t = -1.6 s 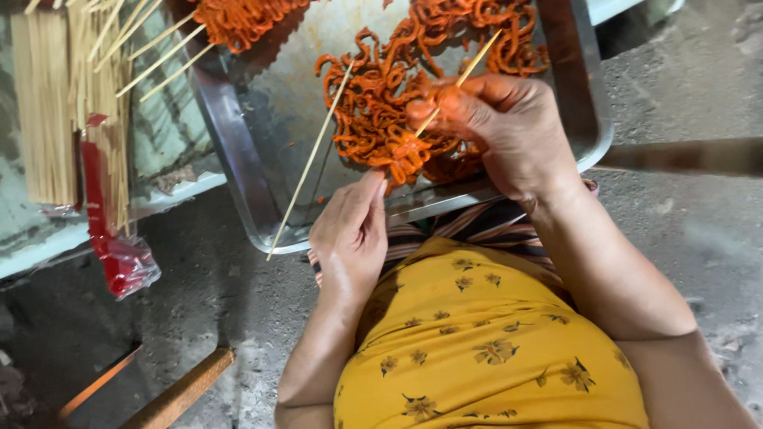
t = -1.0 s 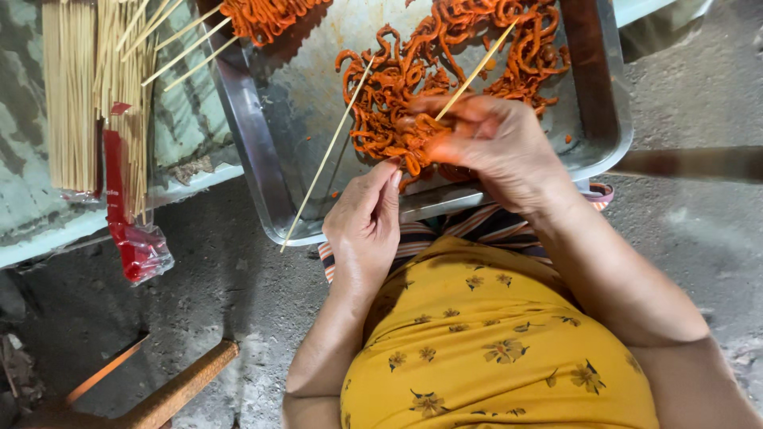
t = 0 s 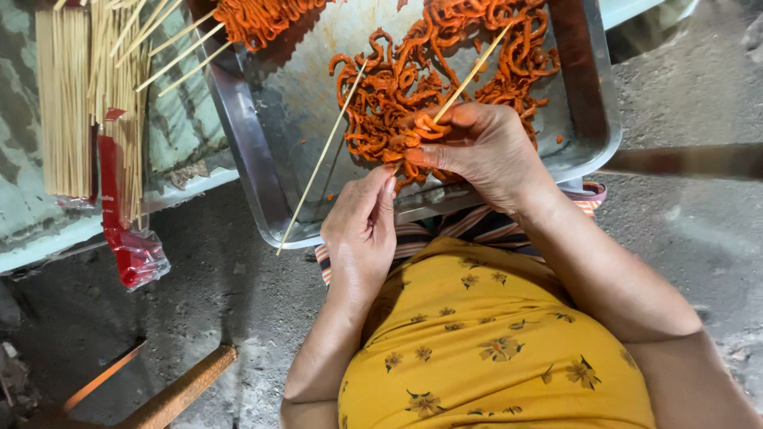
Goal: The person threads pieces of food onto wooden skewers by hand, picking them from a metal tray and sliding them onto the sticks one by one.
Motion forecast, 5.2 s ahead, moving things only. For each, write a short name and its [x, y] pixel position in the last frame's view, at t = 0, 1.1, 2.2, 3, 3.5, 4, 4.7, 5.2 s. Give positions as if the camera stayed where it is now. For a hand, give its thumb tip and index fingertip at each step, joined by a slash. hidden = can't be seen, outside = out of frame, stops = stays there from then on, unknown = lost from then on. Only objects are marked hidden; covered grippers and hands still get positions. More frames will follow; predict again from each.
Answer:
wooden skewer with orange food: [441, 113] [432, 110] [435, 107] [400, 108] stops
left hand: [390, 183]/[386, 169] [388, 180]/[381, 167] [387, 180]/[382, 167] [365, 183]/[360, 172] stops
right hand: [419, 156]/[414, 121] [440, 130]/[412, 102] [436, 127]/[422, 112] [515, 46]/[517, 35] [493, 166]/[482, 138] [507, 193]/[496, 175] [515, 95]/[524, 77] [514, 96]/[502, 75]

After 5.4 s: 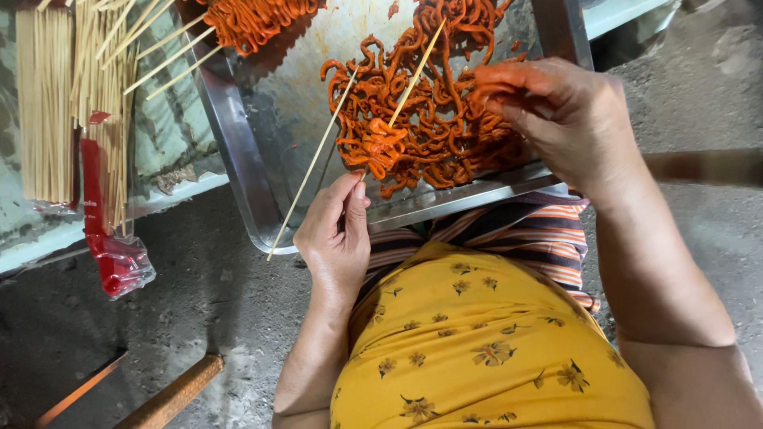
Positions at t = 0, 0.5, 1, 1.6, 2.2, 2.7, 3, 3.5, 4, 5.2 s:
wooden skewer with orange food: [397, 112] [410, 120] [414, 124] [431, 132] [437, 140] [439, 148] [435, 149] [419, 134] [429, 143] [423, 140]
orange marinated food strand: [486, 95] [511, 94] [494, 99] [505, 71] [515, 71] [516, 86] [505, 96] [485, 79] [503, 71] [490, 72]
left hand: [360, 184]/[355, 175] [368, 188]/[363, 177] [372, 190]/[367, 179] [382, 193]/[376, 182] [389, 195]/[382, 184] [386, 194]/[381, 183] [378, 200]/[375, 193] [371, 197]/[366, 185] [379, 197]/[372, 186] [371, 199]/[367, 187]
right hand: [499, 106]/[487, 81] [524, 98]/[521, 55] [498, 107]/[494, 76] [525, 68]/[505, 61] [531, 63]/[509, 64] [522, 83]/[510, 73] [514, 95]/[506, 81] [515, 102]/[506, 72] [541, 57]/[540, 43] [534, 66]/[507, 54]

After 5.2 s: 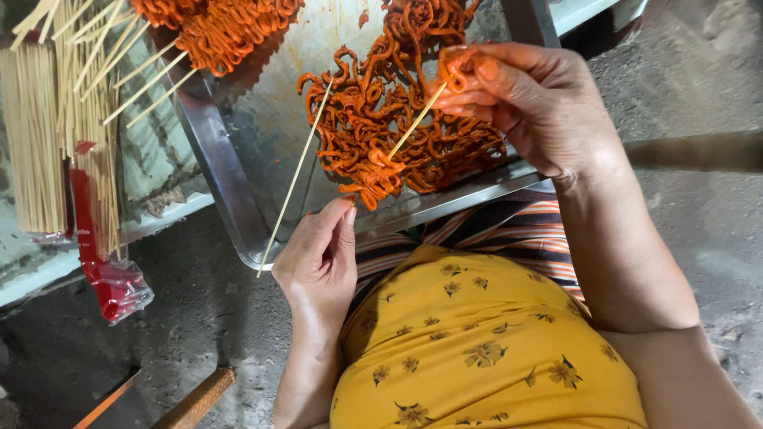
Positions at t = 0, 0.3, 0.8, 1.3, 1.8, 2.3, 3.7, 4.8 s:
wooden skewer with orange food: [397, 147] [406, 150] [404, 150] [400, 150] [410, 141] [420, 116] [352, 109] [353, 114]
orange marinated food strand: [457, 73] [464, 75] [460, 77] [457, 83] [440, 92] [399, 134] hidden hidden
left hand: [350, 209]/[344, 198] [357, 208]/[350, 200] [356, 208]/[349, 200] [352, 207]/[345, 195] [361, 202]/[354, 192] [372, 190]/[365, 180] [330, 195]/[326, 188] [332, 202]/[326, 194]
right hand: [499, 65]/[473, 53] [494, 57]/[474, 55] [489, 64]/[473, 52] [485, 75]/[472, 63] [468, 86]/[453, 79] [430, 118]/[414, 106] [406, 195]/[389, 164] [455, 84]/[457, 76]

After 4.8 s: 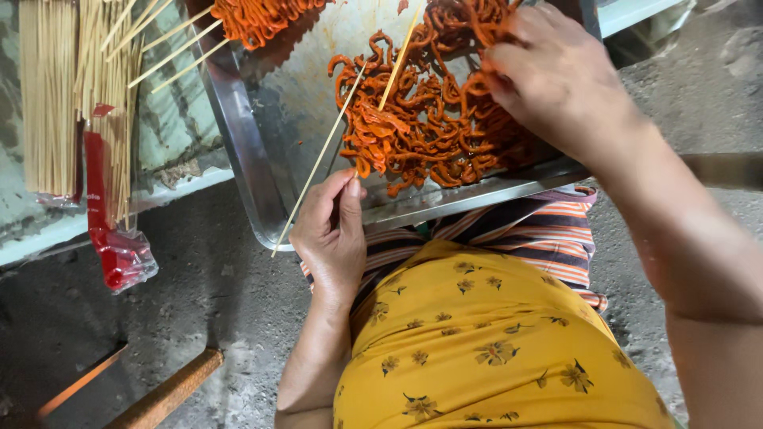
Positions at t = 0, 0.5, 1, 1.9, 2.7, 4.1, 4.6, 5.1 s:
wooden skewer with orange food: [386, 95] [389, 96] [380, 94] [394, 95] [408, 107] [437, 128] stops
long orange marinated food strand: hidden hidden hidden [456, 120] [515, 81] stops
left hand: [355, 182]/[350, 173] [357, 179]/[354, 170] [355, 173]/[351, 161] [361, 178]/[355, 169] [365, 185]/[359, 174] [384, 189]/[378, 178] stops
right hand: [492, 75]/[496, 66] [498, 146]/[501, 131] [488, 126]/[460, 100] [444, 129]/[469, 118] [520, 85]/[528, 57] [527, 63]/[516, 43] [533, 54]/[520, 46] [533, 59]/[522, 44]

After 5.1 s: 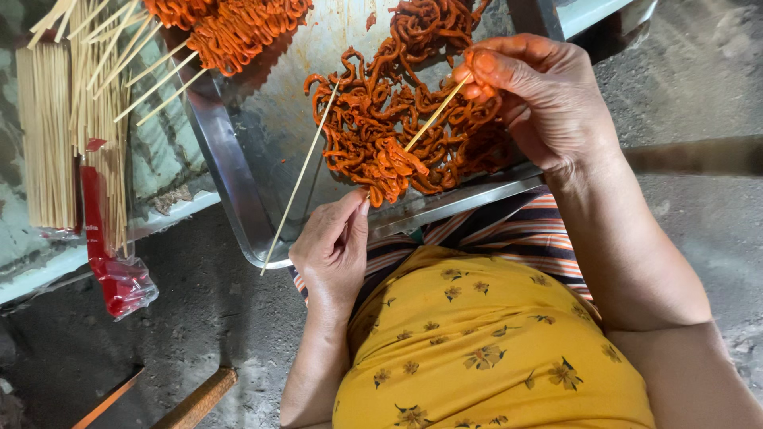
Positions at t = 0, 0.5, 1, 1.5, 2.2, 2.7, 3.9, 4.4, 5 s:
long orange marinated food strand: [479, 88] [468, 94] [463, 92] [454, 81] [464, 77] [459, 80] [456, 86] [451, 95] [441, 91]
right hand: [493, 62]/[482, 47] [477, 73]/[468, 58] [491, 67]/[470, 62] [466, 98]/[462, 69] [501, 59]/[493, 48] [491, 67]/[480, 50] [480, 69]/[476, 63] [475, 82]/[478, 68] [463, 110]/[457, 71]

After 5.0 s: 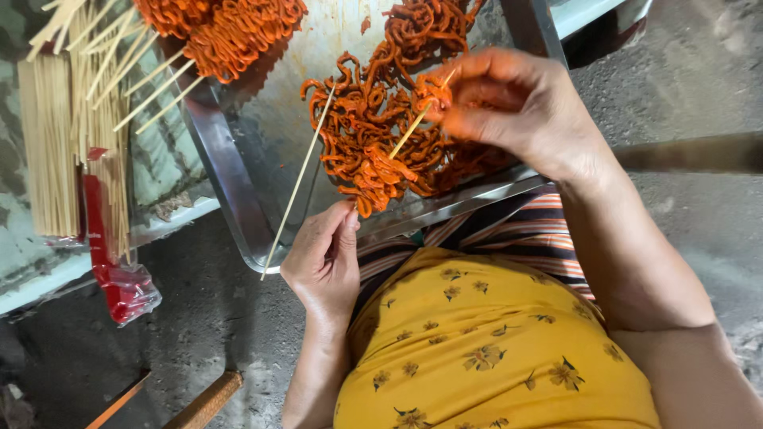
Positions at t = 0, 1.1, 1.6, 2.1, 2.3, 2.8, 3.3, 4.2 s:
right hand: [456, 113]/[449, 74] [482, 84]/[469, 55] [480, 81]/[473, 62] [470, 83]/[472, 64] [482, 75]/[476, 50] [473, 88]/[474, 68] [459, 82]/[456, 66] [521, 53]/[521, 52]

